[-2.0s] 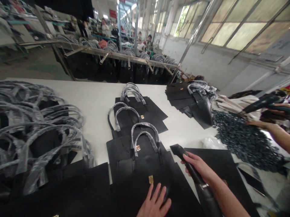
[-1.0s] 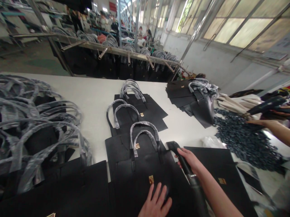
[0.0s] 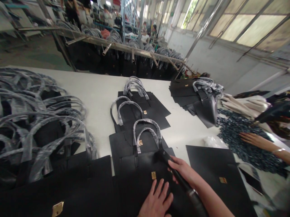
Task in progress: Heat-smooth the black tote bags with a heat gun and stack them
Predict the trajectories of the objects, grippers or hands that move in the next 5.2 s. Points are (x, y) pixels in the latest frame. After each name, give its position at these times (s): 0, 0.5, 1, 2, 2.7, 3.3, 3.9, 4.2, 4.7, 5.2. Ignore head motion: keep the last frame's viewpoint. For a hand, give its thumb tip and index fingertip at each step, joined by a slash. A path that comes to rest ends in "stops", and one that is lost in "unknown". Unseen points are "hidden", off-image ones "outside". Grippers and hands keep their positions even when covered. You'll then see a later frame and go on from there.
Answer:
black heat gun: (180, 178) (199, 179) (201, 174) (163, 195) (164, 182) (160, 182) (160, 183) (153, 189) (141, 186) (160, 191)
black tote bag with gold clasp: (154, 187) (154, 191) (155, 192) (160, 196) (160, 199) (158, 199) (157, 196) (156, 197) (157, 195) (154, 196)
left hand: (172, 216)/(174, 195) outside/(172, 206) outside/(173, 205) (151, 214)/(156, 196) (152, 216)/(156, 198) (152, 216)/(156, 198) (151, 215)/(155, 197) (152, 216)/(155, 196) (152, 214)/(156, 196) (140, 184)/(140, 170)
right hand: (168, 160)/(166, 159) (190, 166)/(187, 166) (189, 159)/(188, 162) (151, 177)/(149, 170) (152, 163)/(153, 156) (148, 167)/(149, 160) (147, 166)/(146, 164) (138, 170)/(138, 165) (127, 170)/(128, 166) (152, 183)/(154, 166)

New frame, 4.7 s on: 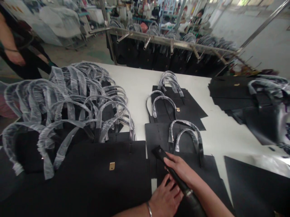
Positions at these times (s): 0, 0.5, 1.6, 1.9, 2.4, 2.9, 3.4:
black heat gun: (176, 175) (199, 187) outside outside outside outside outside
black tote bag with gold clasp: (188, 190) (185, 190) outside (181, 210) (180, 207) (182, 209) (180, 205)
left hand: (182, 203)/(186, 190) (169, 174)/(171, 161) outside outside/(200, 210) outside/(199, 204) outside/(199, 201) outside/(201, 204)
right hand: (164, 157)/(162, 154) (194, 177)/(190, 163) outside outside outside/(218, 202) (242, 213)/(232, 198) (210, 202)/(201, 184)

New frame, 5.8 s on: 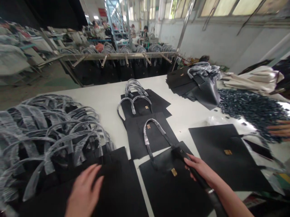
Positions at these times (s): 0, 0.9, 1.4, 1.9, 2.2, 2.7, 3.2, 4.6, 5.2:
black heat gun: (196, 174) (168, 175) (177, 188) (157, 180) (154, 183) (149, 183) (164, 184) (209, 175) (186, 185)
black tote bag with gold clasp: (91, 193) (66, 209) stops
black tote bag with gold clasp: (176, 184) (174, 181) (175, 182) (176, 180) (177, 180) (177, 179) (170, 180) (147, 186) (152, 182)
left hand: (100, 179)/(100, 167) (165, 197)/(169, 182) (166, 198)/(169, 192) (165, 199)/(171, 193) (166, 202)/(169, 203) (165, 200)/(168, 199) (146, 180)/(150, 177) (169, 152)/(163, 141) (161, 184)/(163, 171)
right hand: (184, 158)/(183, 154) (156, 163)/(155, 157) (168, 182)/(167, 172) (148, 176)/(150, 165) (148, 181)/(150, 170) (142, 179)/(144, 169) (161, 185)/(162, 172) (205, 171)/(205, 159) (176, 170)/(174, 163)

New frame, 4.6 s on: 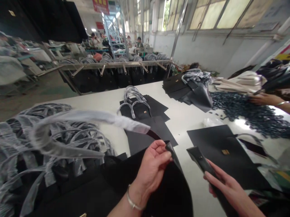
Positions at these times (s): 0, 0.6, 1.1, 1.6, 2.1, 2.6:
black heat gun: (209, 175) (189, 187) (192, 173) (168, 183) (151, 179) outside
black tote bag with gold clasp: (152, 187) (155, 187) (159, 190) (159, 189) (159, 188) (160, 193)
left hand: (171, 152)/(164, 144) (164, 189)/(165, 175) (164, 188)/(165, 176) (167, 198)/(170, 194) (165, 195)/(170, 193) (144, 165)/(135, 156)
right hand: (205, 171)/(204, 160) (178, 173)/(175, 166) (180, 160)/(178, 155) (158, 175)/(157, 167) (143, 173)/(143, 163) (222, 213)/(216, 200)

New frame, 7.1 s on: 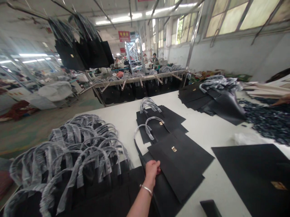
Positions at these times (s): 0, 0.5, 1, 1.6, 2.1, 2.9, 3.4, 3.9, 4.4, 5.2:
black heat gun: hidden hidden outside (226, 212) (210, 185) (216, 175) (217, 171) (257, 194) outside outside
black tote bag with gold clasp: (179, 160) (185, 181) (193, 212) (192, 205) (191, 205) (194, 203) (194, 201) (195, 205) (185, 207) (185, 208)

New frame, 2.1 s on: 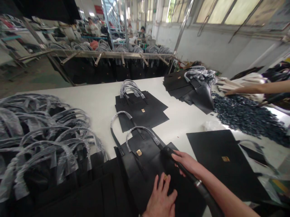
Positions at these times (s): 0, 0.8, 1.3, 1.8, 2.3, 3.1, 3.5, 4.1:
black heat gun: (184, 169) (190, 159) (191, 156) (218, 173) outside outside outside (178, 196)
black tote bag with gold clasp: (165, 186) (168, 183) (168, 182) (168, 185) (160, 189) (159, 190) (164, 192) (180, 203)
left hand: (176, 207)/(177, 192) (176, 202)/(175, 189) (177, 199)/(175, 189) (175, 204)/(177, 188) (164, 199)/(169, 188) (162, 200)/(167, 188) (167, 204)/(172, 190) outside/(168, 202)
right hand: (174, 155)/(171, 153) (179, 144)/(178, 148) (177, 143)/(178, 148) (205, 152)/(201, 151) outside (231, 206)/(226, 196) (218, 212)/(214, 200) (166, 175)/(163, 169)

